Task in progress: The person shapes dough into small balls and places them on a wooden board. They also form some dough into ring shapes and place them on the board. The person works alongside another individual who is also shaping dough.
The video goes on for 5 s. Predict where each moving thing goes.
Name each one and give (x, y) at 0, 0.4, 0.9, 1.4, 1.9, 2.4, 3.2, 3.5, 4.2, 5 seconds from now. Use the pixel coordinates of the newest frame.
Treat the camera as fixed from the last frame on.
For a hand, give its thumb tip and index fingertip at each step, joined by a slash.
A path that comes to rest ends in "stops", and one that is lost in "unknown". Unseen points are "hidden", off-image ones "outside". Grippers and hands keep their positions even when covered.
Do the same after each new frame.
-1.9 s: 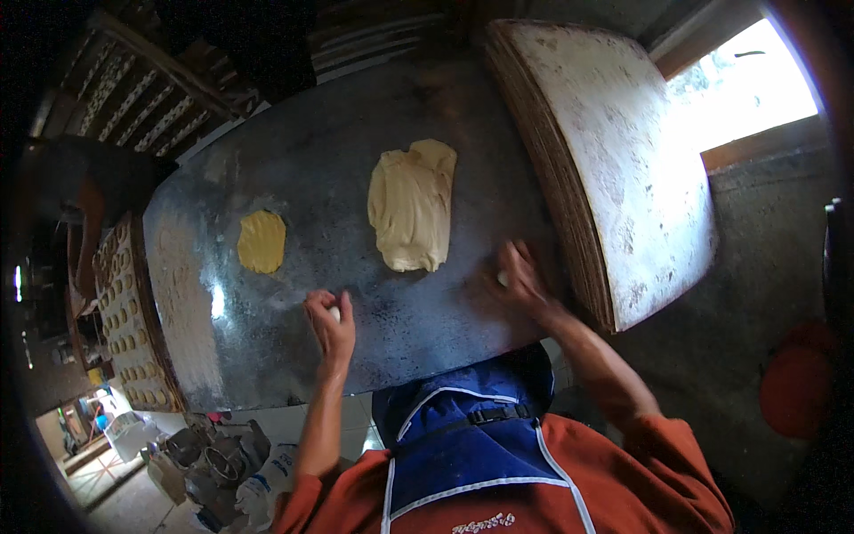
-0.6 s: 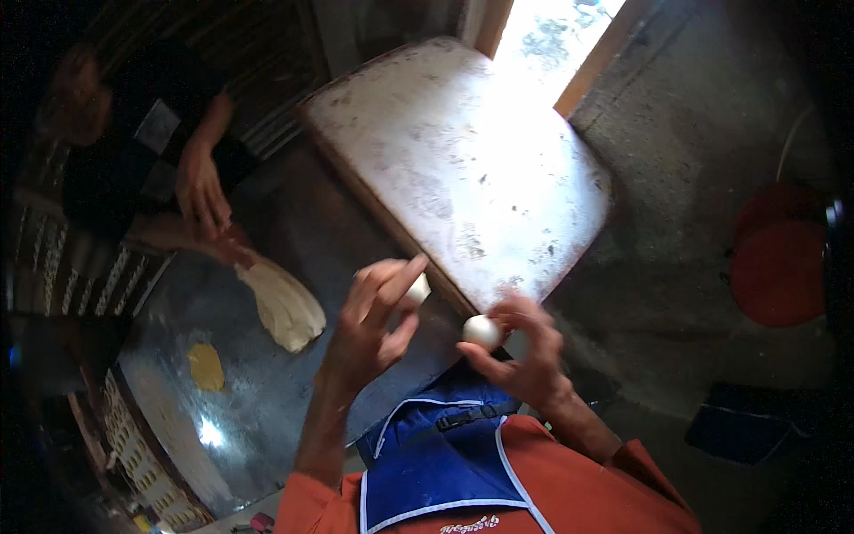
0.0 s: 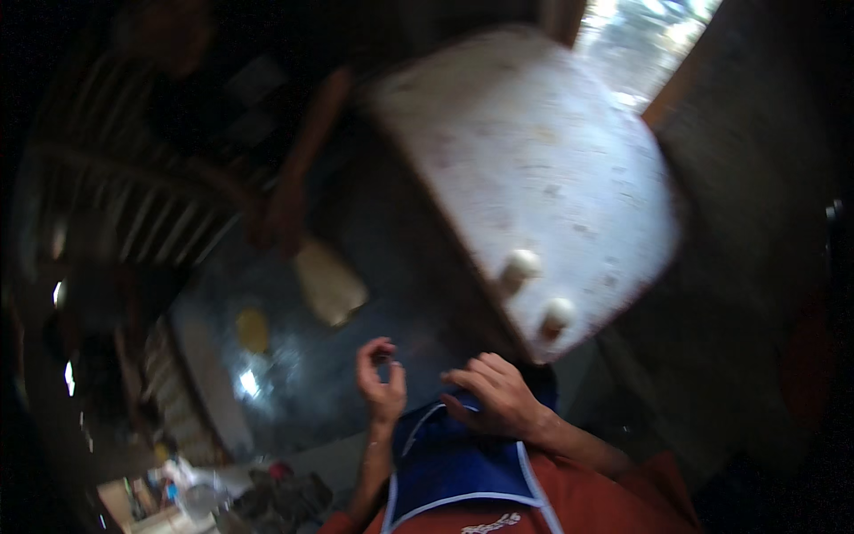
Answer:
large pale dough lump: (330, 283) (313, 278) (319, 310) (323, 308) stops
small dough ball: hidden hidden hidden hidden hidden hidden (354, 396) (348, 397) (356, 345) (600, 231)
small dough ball: hidden hidden hidden (389, 439) hidden hidden (446, 353) (460, 351) (521, 327) (626, 277)
left hand: (394, 362)/(384, 340) (358, 346)/(372, 343) (367, 362)/(394, 371) (372, 316)/(377, 323) (379, 382)/(378, 377) (344, 353)/(332, 356) (347, 378)/(334, 380) (349, 389)/(338, 390) (360, 373)/(370, 359) (369, 358)/(345, 340)
right hand: (454, 383)/(457, 363) (361, 299)/(338, 282) (370, 336)/(370, 350) (358, 437)/(357, 427) (321, 367)/(320, 360) (416, 331)/(411, 312) (438, 347)/(440, 330) (447, 348)/(440, 322) (458, 377)/(455, 362) (525, 382)/(578, 335)

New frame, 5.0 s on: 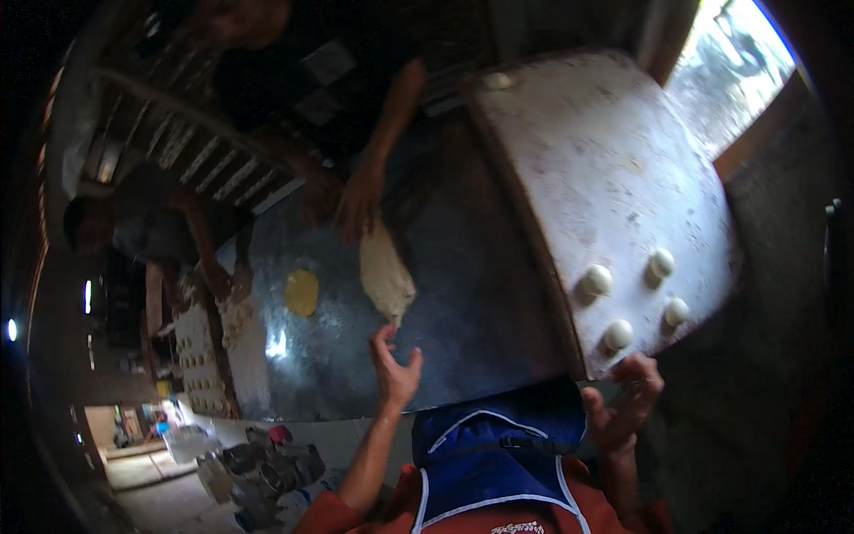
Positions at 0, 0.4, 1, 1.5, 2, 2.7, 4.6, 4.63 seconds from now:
large pale dough lump: (386, 274) (380, 276) (397, 289) (385, 310) stops
small dough ball: hidden hidden hidden hidden (364, 396) (386, 382) (713, 236) (703, 240)
small dough ball: hidden hidden (425, 422) hidden hidden (510, 358) (752, 324) (753, 308)
left hand: (421, 349)/(401, 327) (403, 329)/(392, 318) (431, 301)/(436, 311) (424, 359)/(422, 364) (370, 386)/(357, 375) (386, 368)/(373, 367) (697, 254)/(729, 211) (698, 250)/(725, 206)
right hand: (578, 391)/(633, 353) (406, 311)/(403, 326) (403, 418)/(410, 413) (359, 342)/(378, 338) (497, 360)/(502, 348) (493, 351)/(502, 320) (706, 322)/(761, 306) (717, 307)/(774, 294)

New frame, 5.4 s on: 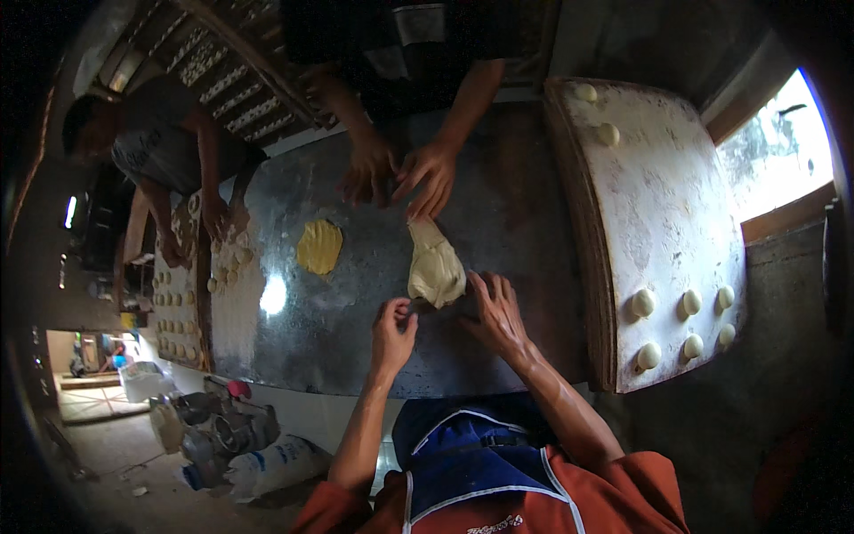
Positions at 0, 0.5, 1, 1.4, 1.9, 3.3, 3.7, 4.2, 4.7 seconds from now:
large pale dough lump: (434, 268) (418, 277) (421, 272) (426, 258) (430, 284) stops
small dough ball: hidden hidden hidden (465, 318) (396, 358) (382, 316) (394, 322) (371, 342) (742, 282)
small dough ball: hidden hidden (478, 319) hidden hidden hidden hidden hidden (625, 376)
left hand: (416, 318)/(410, 307) (439, 323)/(457, 329) (465, 278)/(464, 289) (464, 303)/(468, 316) (391, 356)/(394, 353) (393, 302)/(381, 303) (404, 311)/(391, 310) (373, 350)/(377, 339) (734, 298)/(772, 281)
right hand: (467, 312)/(471, 280) (452, 311)/(451, 325) (463, 333)/(476, 335) (406, 305)/(399, 298) (437, 331)/(430, 319) (503, 300)/(520, 278) (484, 315)/(500, 301) (517, 326)/(525, 321) (642, 373)/(671, 351)

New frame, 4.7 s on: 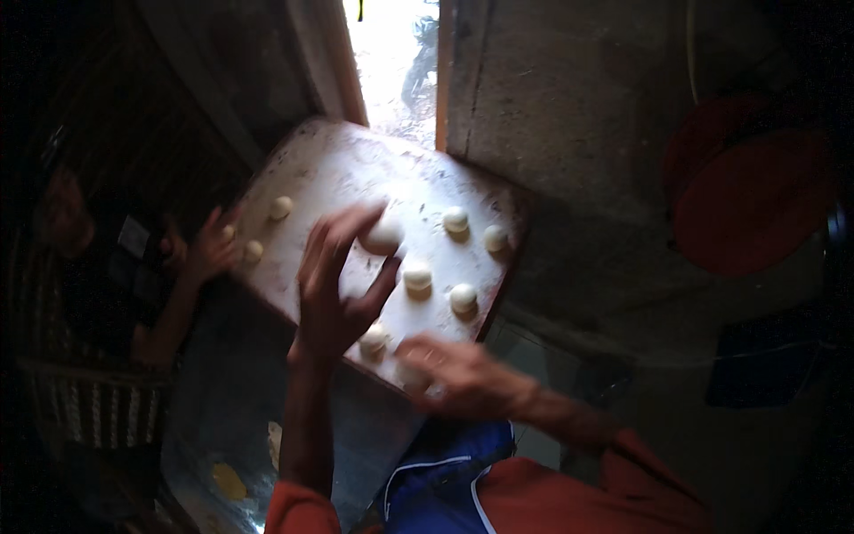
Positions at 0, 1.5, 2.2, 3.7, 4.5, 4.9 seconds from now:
large pale dough lump: (275, 443) (275, 461) (282, 442) (289, 461) stops
small dough ball: (382, 236) (472, 182) stops
small dough ball: (430, 383) (513, 201) stops
small dough ball: hidden hidden hidden (308, 488) (314, 511) (305, 510)
small dough ball: hidden hidden outside hidden (390, 408) (362, 387)
left hand: (389, 258)/(380, 208) (313, 466)/(329, 461) (311, 429)/(317, 434) (315, 476)/(298, 481) (315, 503)/(305, 507) (307, 505)/(301, 509)
right hand: (411, 387)/(396, 359) (324, 476)/(331, 464) outside (354, 447)/(349, 433) (384, 421)/(377, 412) (367, 415)/(366, 409)

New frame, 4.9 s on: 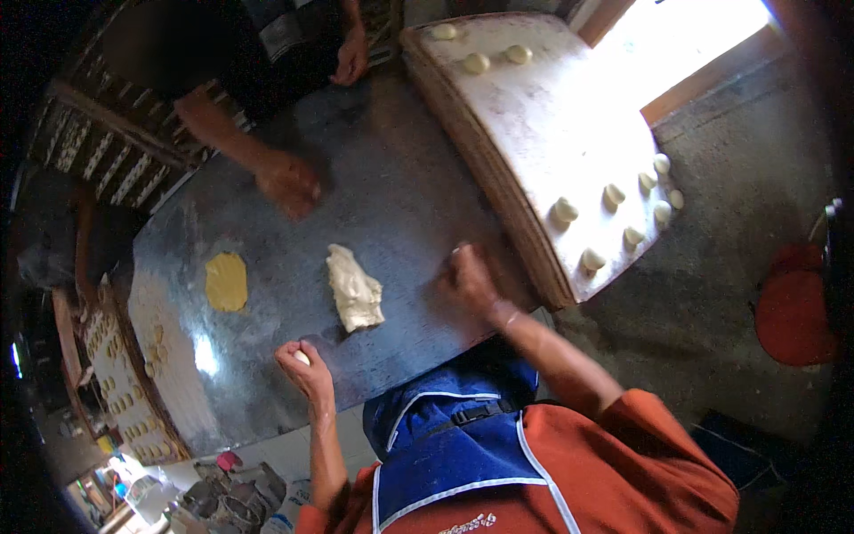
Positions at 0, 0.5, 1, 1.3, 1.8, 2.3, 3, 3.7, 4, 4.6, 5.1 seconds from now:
large pale dough lump: (354, 290) (354, 290) (354, 290) (354, 290) (354, 290) (348, 277) (323, 355) (371, 217) (351, 224) (361, 244) (361, 244)
small dough ball: (302, 356) (360, 344) (509, 113) stops
small dough ball: (456, 254) (502, 211) (570, 146) (538, 165) stops
small dough ball: hidden hidden hidden hidden hidden hidden hidden hidden (382, 263) (326, 351) (362, 333)
small dough ball: hidden hidden hidden hidden hidden hidden hidden hidden hidden (312, 266) (387, 279)
left hand: (309, 351)/(300, 353) (370, 357)/(374, 337) (516, 129)/(508, 73) (443, 247)/(413, 208) (365, 349)/(344, 339) (376, 306)/(348, 291) (255, 330)/(296, 354) (369, 215)/(380, 215) (367, 217)/(378, 222) (313, 338)/(327, 338) (364, 327)/(352, 327)
right hand: (447, 284)/(456, 277) (475, 325)/(472, 311) (556, 172)/(632, 114) (584, 179)/(623, 119) (454, 339)/(434, 308) (419, 323)/(415, 307) (384, 366)/(373, 344) (388, 264)/(402, 265) (344, 242)/(333, 230) (318, 275)/(317, 268) (405, 334)/(415, 314)

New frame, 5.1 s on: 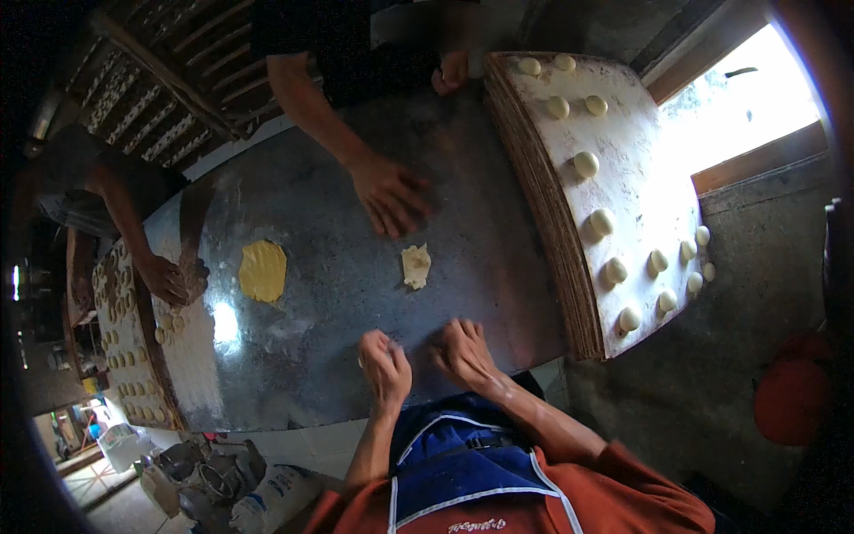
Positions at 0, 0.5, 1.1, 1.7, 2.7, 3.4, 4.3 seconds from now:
small dough ball: (392, 347) (358, 356) (355, 369) (380, 377) (352, 338) (349, 378) (629, 157)
small dough ball: (428, 300) (497, 325) (492, 335) (403, 364) hidden hidden (683, 208)
left hand: (395, 341)/(383, 340) (358, 348)/(346, 347) (368, 360)/(355, 359) (389, 373)/(385, 364) (363, 331)/(350, 333) (354, 367)/(347, 369) (622, 160)/(647, 129)
right hand: (433, 355)/(446, 337) (479, 332)/(483, 317) (481, 336)/(486, 312) (391, 378)/(388, 357) (449, 316)/(461, 303) (474, 329)/(477, 312) (659, 209)/(702, 194)

